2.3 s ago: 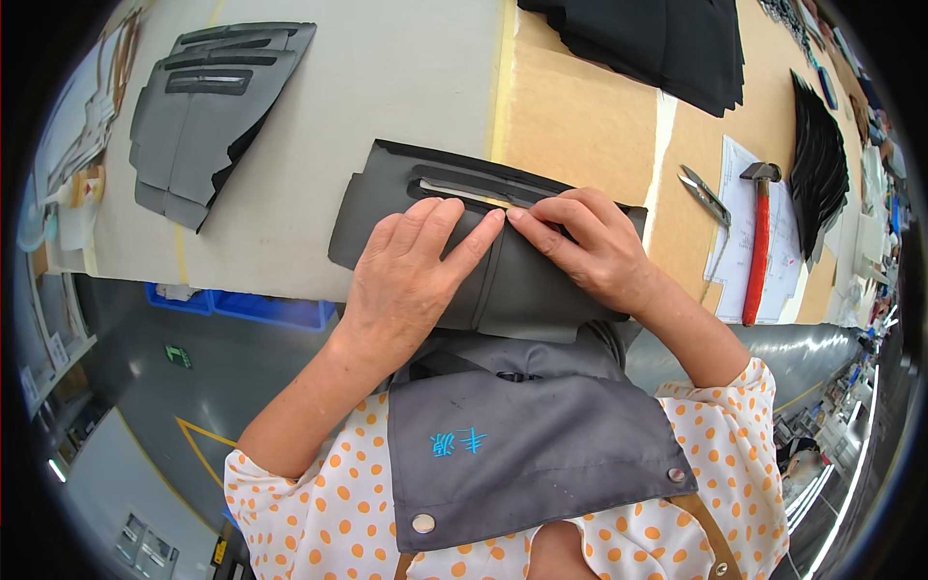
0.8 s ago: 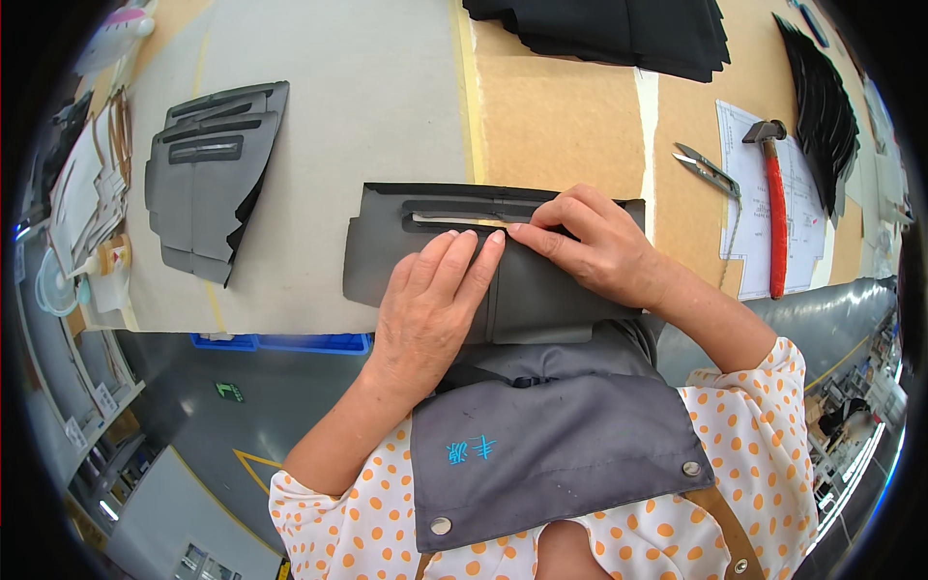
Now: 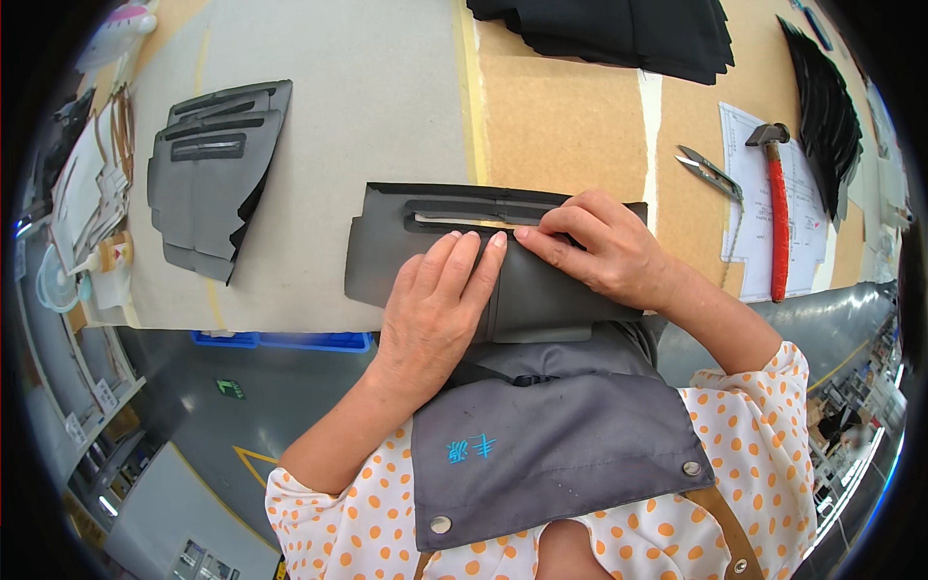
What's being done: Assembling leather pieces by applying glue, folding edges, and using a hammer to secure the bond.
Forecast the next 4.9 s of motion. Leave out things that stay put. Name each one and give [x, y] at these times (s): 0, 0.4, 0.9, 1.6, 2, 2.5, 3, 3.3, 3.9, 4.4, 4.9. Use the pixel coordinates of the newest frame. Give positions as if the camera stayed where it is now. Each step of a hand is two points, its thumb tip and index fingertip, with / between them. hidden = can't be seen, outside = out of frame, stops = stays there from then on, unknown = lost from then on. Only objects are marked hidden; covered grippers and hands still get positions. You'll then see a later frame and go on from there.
left hand: [467, 288]/[499, 239] [466, 287]/[498, 237] [466, 288]/[497, 238] [464, 287]/[497, 236] [470, 287]/[512, 237] [485, 288]/[516, 236] [497, 287]/[533, 239] [504, 287]/[534, 238] [515, 286]/[543, 236] [526, 289]/[552, 240] [535, 291]/[561, 241]

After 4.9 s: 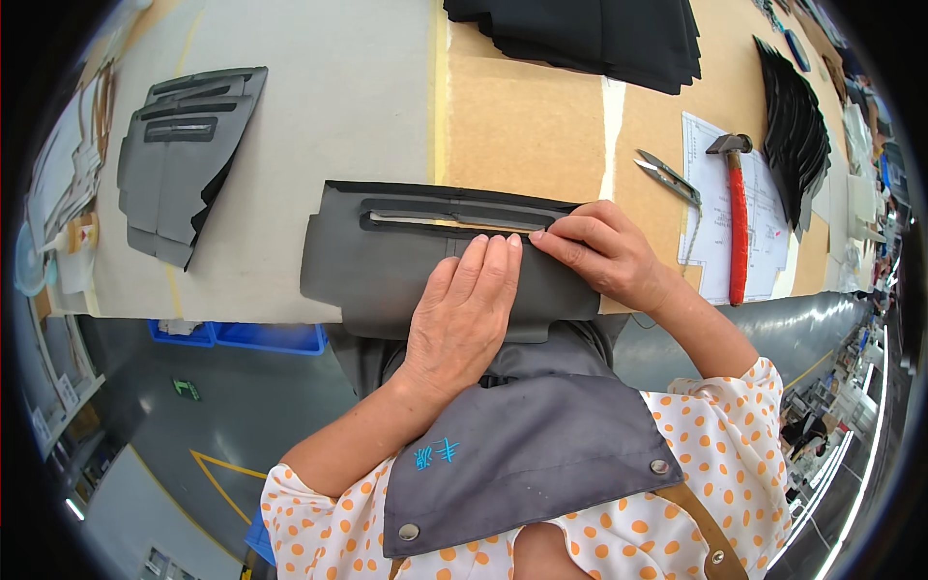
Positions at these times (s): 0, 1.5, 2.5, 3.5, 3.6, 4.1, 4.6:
grey and black leather panel with slot: [454, 262] [452, 267] [451, 267] [418, 195] [396, 188] [408, 178] [420, 190]
left hand: [489, 289]/[517, 240] [492, 290]/[522, 243] [442, 269]/[463, 229] [372, 201]/[383, 172] [361, 184]/[381, 155] [345, 185]/[374, 157] [346, 286]/[343, 258]
right hand: [567, 256]/[538, 234] [580, 262]/[551, 241] [510, 271]/[489, 238] [501, 167]/[478, 153] [497, 181]/[476, 166] [452, 239]/[444, 225] [412, 240]/[414, 237]

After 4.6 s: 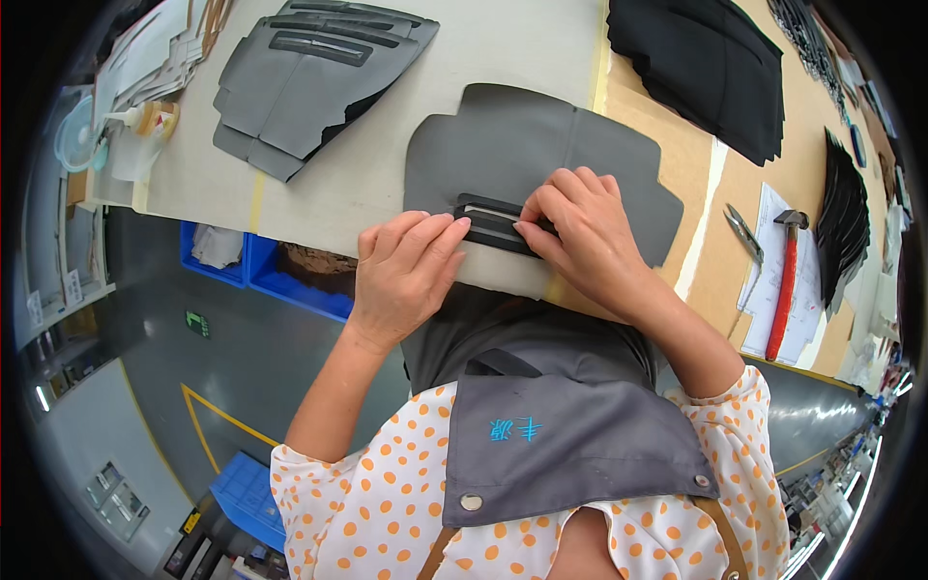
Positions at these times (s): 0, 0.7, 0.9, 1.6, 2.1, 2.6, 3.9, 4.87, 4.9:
left hand: [454, 250]/[465, 222] [459, 256]/[472, 223] [453, 259]/[470, 226] [451, 250]/[471, 220] [420, 246]/[458, 221] [448, 250]/[474, 218] [459, 267]/[494, 232] [459, 270]/[503, 240] [459, 270]/[503, 240]
right hand: [533, 225]/[539, 222] [507, 228]/[501, 218] [511, 233]/[498, 220] [518, 246]/[491, 215] [516, 249]/[488, 216] [513, 243]/[497, 218] [542, 252]/[530, 230] [560, 271]/[529, 245] [560, 272]/[529, 245]

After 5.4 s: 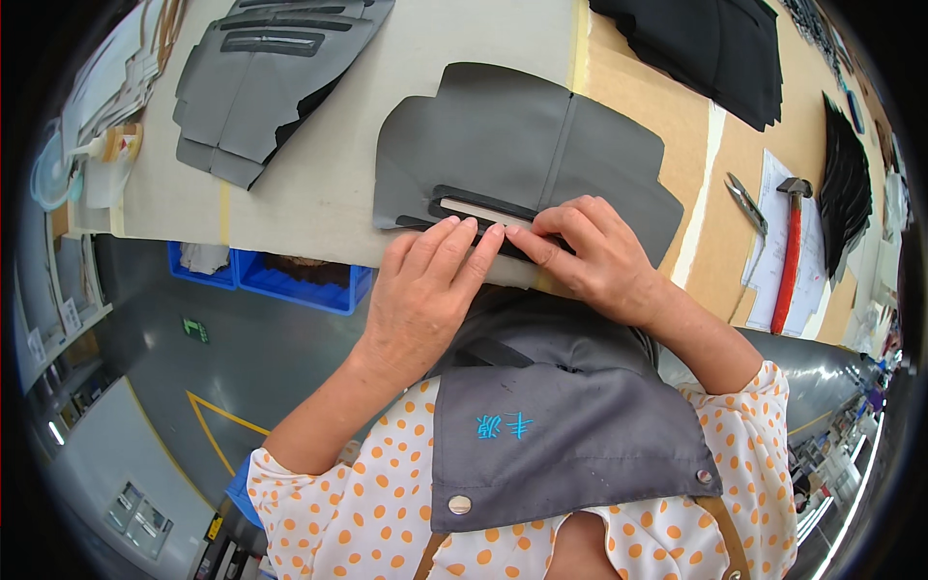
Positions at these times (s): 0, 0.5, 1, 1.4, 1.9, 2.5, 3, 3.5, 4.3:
right hand: [547, 250]/[514, 229] [554, 252]/[539, 233] [562, 256]/[538, 236] [558, 267]/[536, 240] [561, 263]/[541, 237] [561, 267]/[538, 238] [561, 266]/[540, 238] [568, 266]/[543, 244] [570, 264]/[551, 241]

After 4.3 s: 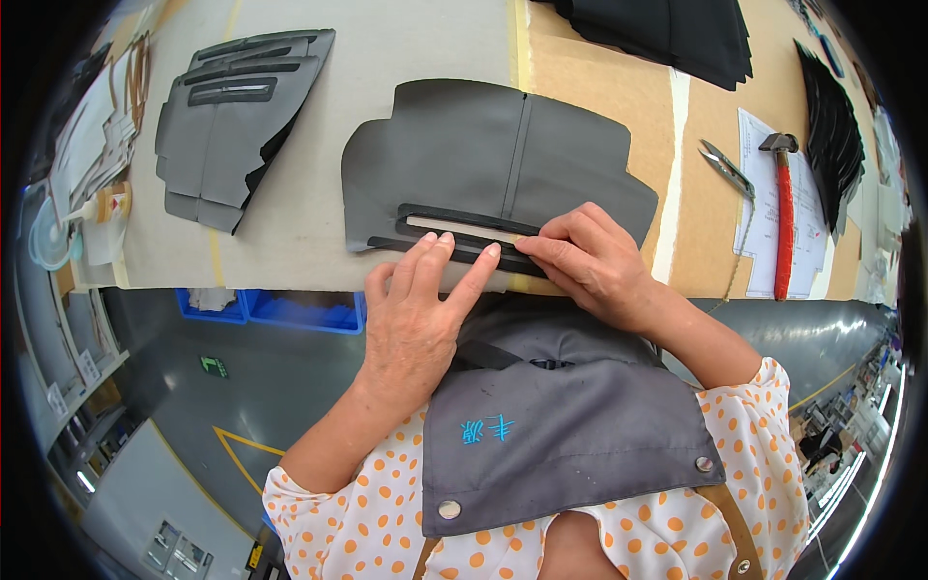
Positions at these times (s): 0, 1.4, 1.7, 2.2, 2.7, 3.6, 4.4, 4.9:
left hand: [442, 296]/[488, 251] [465, 298]/[491, 250] [470, 299]/[503, 252] [471, 300]/[520, 256] [500, 303]/[526, 259] [519, 307]/[543, 261] [517, 296]/[552, 265] [517, 305]/[552, 268]
right hand: [549, 261]/[523, 241] [556, 270]/[527, 249] [552, 279]/[531, 251] [566, 278]/[546, 256] [577, 280]/[555, 260] [600, 277]/[581, 255] [602, 287]/[579, 266] [598, 283]/[581, 264]

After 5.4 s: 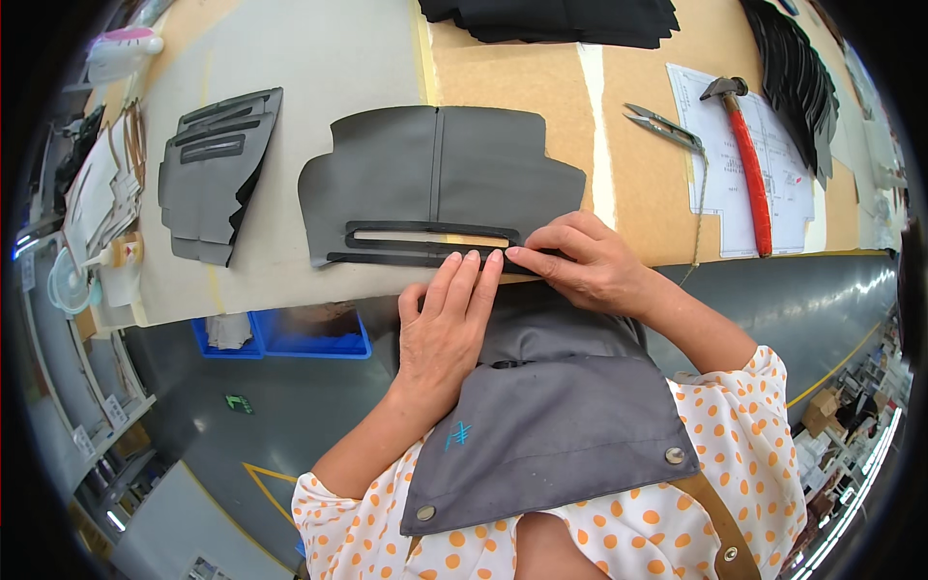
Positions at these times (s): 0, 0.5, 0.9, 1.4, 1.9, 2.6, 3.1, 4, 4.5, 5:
grey and black leather panel with slot: [438, 188] [435, 189] [436, 187] [436, 171] [440, 176] [438, 175] [447, 166] [454, 206] [547, 65] outside
red-handled hammer: [748, 161] [748, 161] [748, 161] [741, 139] [754, 167] [567, 218] [532, 230] [745, 163] stops
left hand: [463, 300]/[493, 254] [454, 302]/[490, 253] [453, 304]/[489, 252] [470, 297]/[504, 239] [363, 267]/[369, 232] [373, 231]/[370, 211] [373, 229]/[371, 211] [418, 297]/[421, 266] [367, 33]/[358, 17] [51, 380]/[52, 354]
right hand: [545, 264]/[516, 251] [536, 268]/[515, 249] [535, 262]/[511, 244] [731, 155]/[753, 137] [741, 179]/[727, 156] [565, 256]/[525, 186] [575, 256]/[529, 211] [555, 283]/[530, 263] outside [362, 30]/[342, 8]

